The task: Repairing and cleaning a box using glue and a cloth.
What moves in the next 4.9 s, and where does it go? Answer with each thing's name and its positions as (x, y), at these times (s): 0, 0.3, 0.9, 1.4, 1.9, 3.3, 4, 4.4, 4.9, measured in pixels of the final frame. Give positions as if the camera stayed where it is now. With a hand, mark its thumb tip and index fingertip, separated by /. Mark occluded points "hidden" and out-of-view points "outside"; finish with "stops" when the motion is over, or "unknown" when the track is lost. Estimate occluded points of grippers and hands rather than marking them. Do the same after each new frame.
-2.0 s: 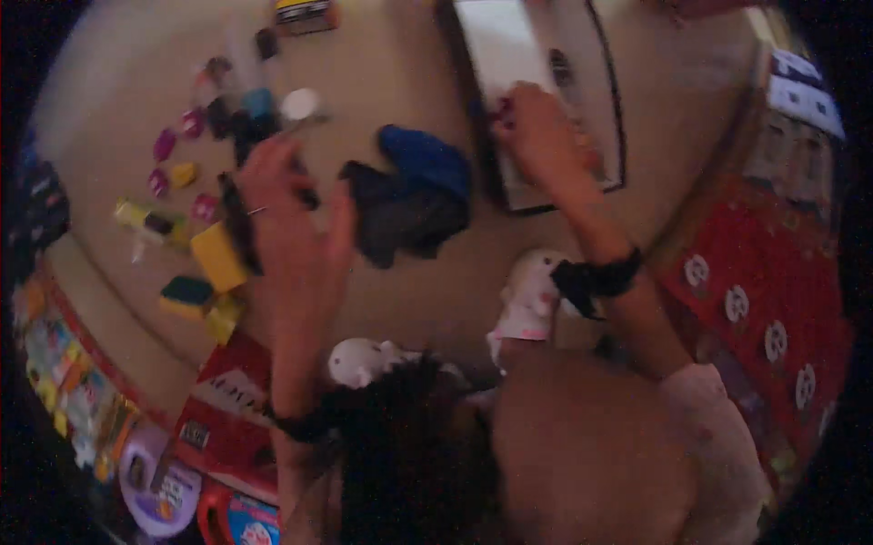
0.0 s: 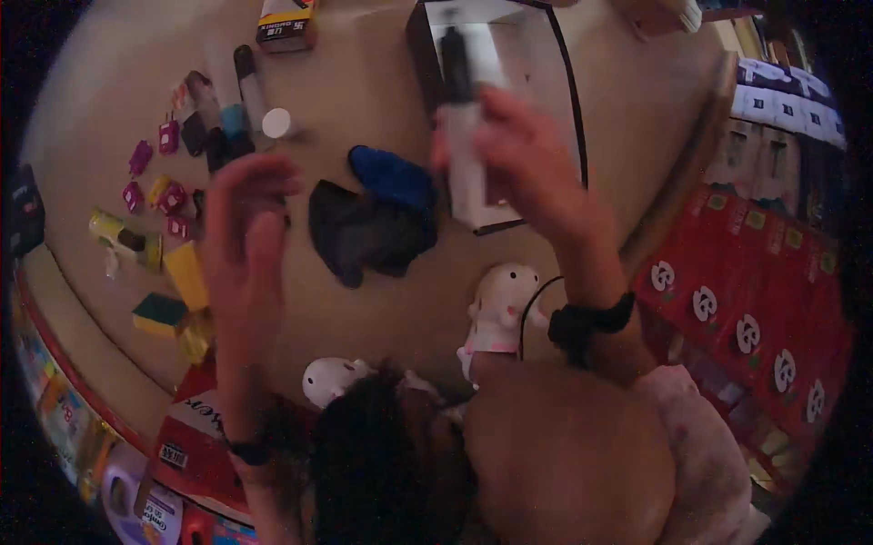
slim black and white blade case: (461, 125) (315, 224) (184, 193) (184, 203) (199, 194) (192, 198) stops
bunch of red, black and tan padlock boxes: (522, 176) (522, 176) (515, 176) (501, 161) (483, 113) (358, 82) stops
bunch of red padlock boxes: hidden (557, 175) hidden hidden hidden (534, 171) stops
left hand: (264, 205)/(264, 163) (290, 208)/(304, 200) (154, 202)/(162, 193) (156, 226)/(144, 223) (209, 208)/(185, 189) (248, 216)/(233, 196) (239, 227)/(224, 208) (245, 228)/(232, 209) (247, 227)/(235, 207)
right hand: (463, 141)/(443, 112) (364, 254)/(352, 218) (524, 183)/(537, 150) (498, 180)/(508, 138) (474, 124)/(483, 76) (552, 181)/(536, 152) (551, 178)/(527, 156) (547, 175)/(535, 156) (546, 176)/(534, 148)

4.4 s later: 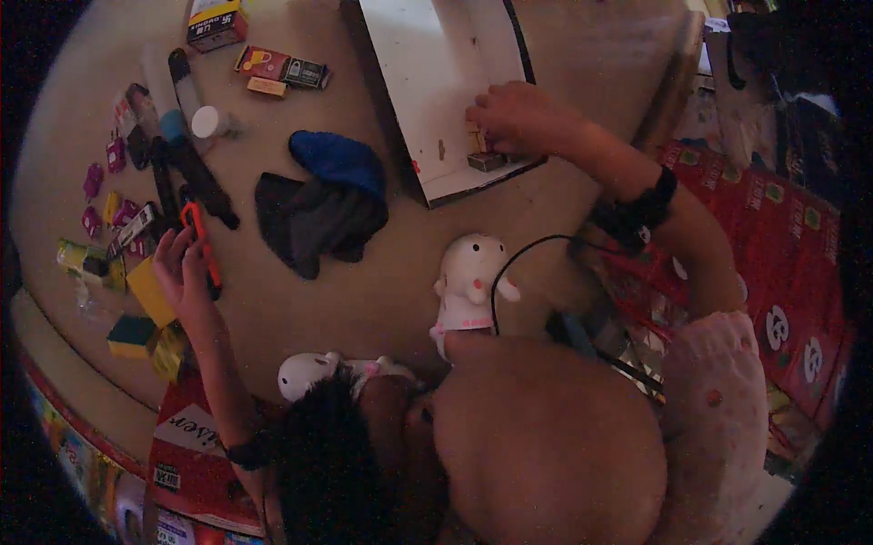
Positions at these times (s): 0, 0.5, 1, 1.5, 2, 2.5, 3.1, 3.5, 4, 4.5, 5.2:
bunch of red padlock boxes: (483, 138) (484, 131) (483, 130) (477, 103) (288, 25) (300, 24) stops
bunch of black padlock boxes: (487, 161) (487, 161) (487, 161) (487, 161) (487, 161) (487, 161) (483, 148) (509, 150) (504, 149) (508, 153) (470, 93)
left hand: (187, 248)/(174, 231) (189, 247)/(176, 228) (189, 243)/(178, 227) (196, 249)/(183, 230) (228, 239)/(217, 217) (226, 249)/(216, 230) stops
right hand: (498, 137)/(482, 118) (497, 138)/(480, 110) (492, 136)/(477, 110) (482, 121)/(470, 82) (278, 43)/(283, 21) (387, 13)/outside (501, 142)/(479, 128) (517, 135)/(502, 123) (520, 154)/(505, 137) (521, 151)/(502, 140) (479, 103)/(468, 80)

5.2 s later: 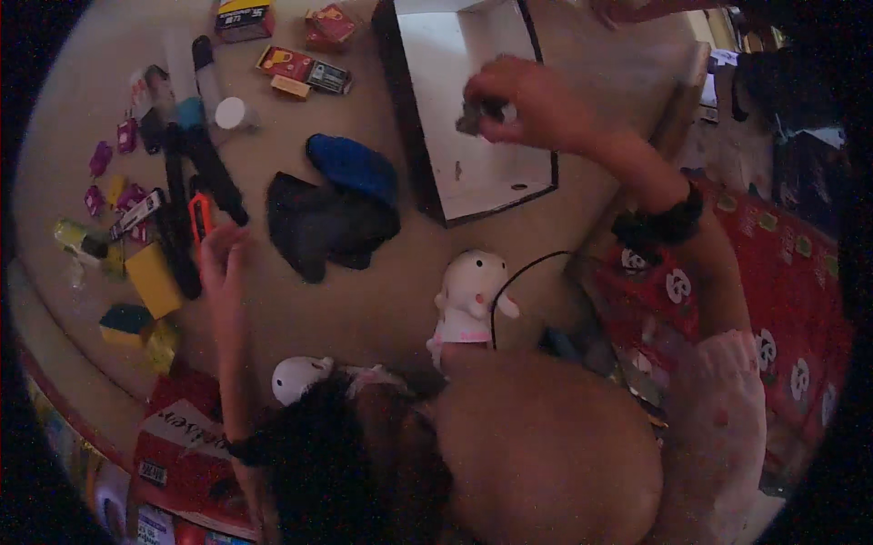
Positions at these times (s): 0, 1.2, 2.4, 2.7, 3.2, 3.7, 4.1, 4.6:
black shoebox with white interior: (467, 106) (458, 104) (596, 36) (584, 45) (623, 58) (629, 42) (640, 33) (659, 16)
bunch of black padlock boxes: (482, 113) (278, 47) stops
left hand: (235, 244)/(227, 225) (318, 262)/(305, 217) stops
right hand: (489, 123)/(481, 101) (524, 141)/(535, 130) (662, 82)/(672, 56) (654, 101)/(673, 70) (651, 112)/(677, 84) (609, 101)/(625, 99) (622, 102)/(658, 99) (635, 98)/(699, 103)

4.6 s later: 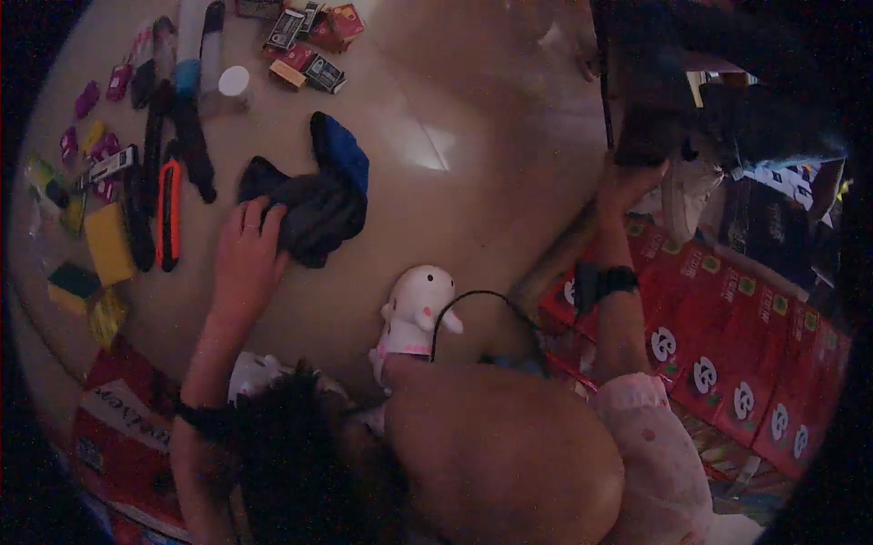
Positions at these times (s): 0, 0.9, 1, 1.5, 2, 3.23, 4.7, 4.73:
black shoebox with white interior: (644, 79) (615, 91) (601, 92) (600, 95) (588, 103) (652, 116) (399, 175) (402, 174)
gray and blue cloth: (312, 195) (314, 195) (314, 195) (311, 195) (315, 193) hidden (217, 237) (216, 243)
left hand: (276, 255)/(276, 208) (281, 253)/(281, 207) (280, 253)/(279, 207) (273, 249)/(274, 207) (280, 249)/(281, 207) (275, 248)/(275, 206) (175, 267)/(168, 240) (175, 267)/(168, 242)
right hand: (603, 149)/(663, 160) (593, 157)/(645, 168) (592, 156)/(643, 165) (593, 154)/(643, 162) (596, 156)/(645, 163) (595, 157)/(626, 154) (469, 215)/(468, 203) (468, 212)/(466, 202)

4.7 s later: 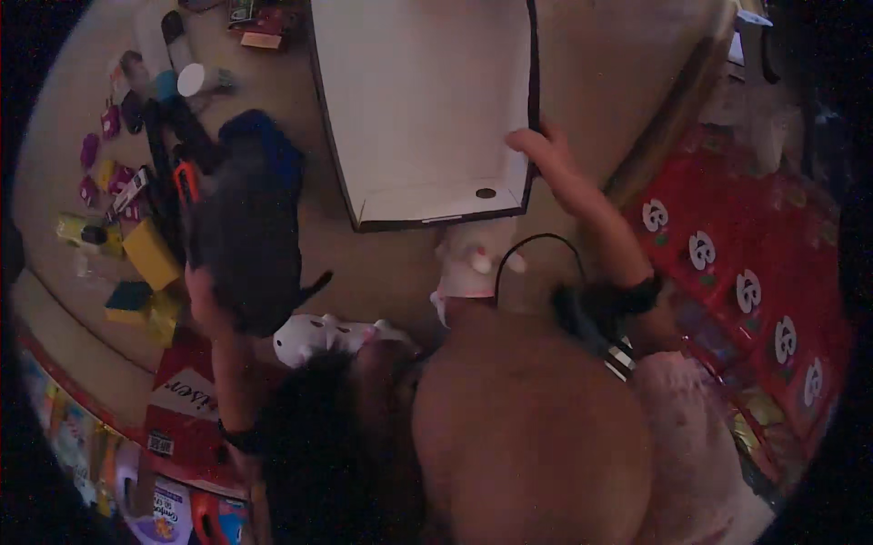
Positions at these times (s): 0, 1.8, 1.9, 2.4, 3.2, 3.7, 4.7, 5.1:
gray and blue cloth: (248, 223) (392, 142) (392, 145) (395, 163) (404, 172) (413, 130) (413, 147) (421, 157)
left hand: (211, 261)/(203, 238) (344, 192)/(343, 199) (344, 192)/(343, 199) (342, 194)/(342, 208) (354, 203)/(349, 223) (353, 201)/(349, 217) (367, 208)/(355, 213) (380, 204)/(361, 222)
right hand: (510, 134)/(511, 121) (385, 190)/(371, 162) (385, 198)/(368, 172) (404, 220)/(367, 210) (407, 219)/(372, 208) (416, 180)/(397, 159) (420, 204)/(387, 187) (417, 217)/(399, 206)

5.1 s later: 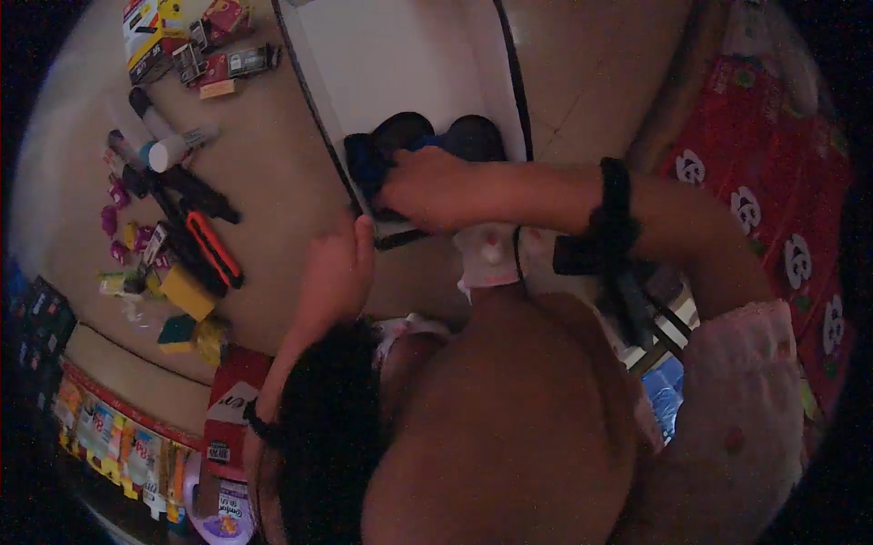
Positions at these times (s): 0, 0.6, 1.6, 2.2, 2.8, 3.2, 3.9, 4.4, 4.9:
black shoebox with white interior: (406, 104) (401, 114) (378, 108) (370, 79) (364, 63) (391, 57) (375, 56) (371, 61) (389, 31)
gray and blue cloth: (412, 150) (441, 138) (379, 55) (355, 64) (362, 52) (367, 16) (377, 80) (318, 56) outside
left hand: (367, 217)/(359, 234) (376, 227)/(364, 236) (377, 229)/(359, 241) (353, 196)/(298, 124) (346, 187)/(289, 124) (344, 167)/(292, 90) (335, 166)/(282, 100) (241, 46)/(246, 27) outside
right hand: (420, 213)/(402, 204) (461, 202)/(446, 188) (359, 91)/(349, 68) (380, 115)/(349, 77) (354, 105)/(317, 93) (348, 63)/(330, 17) (363, 133)/(328, 110) outside outside

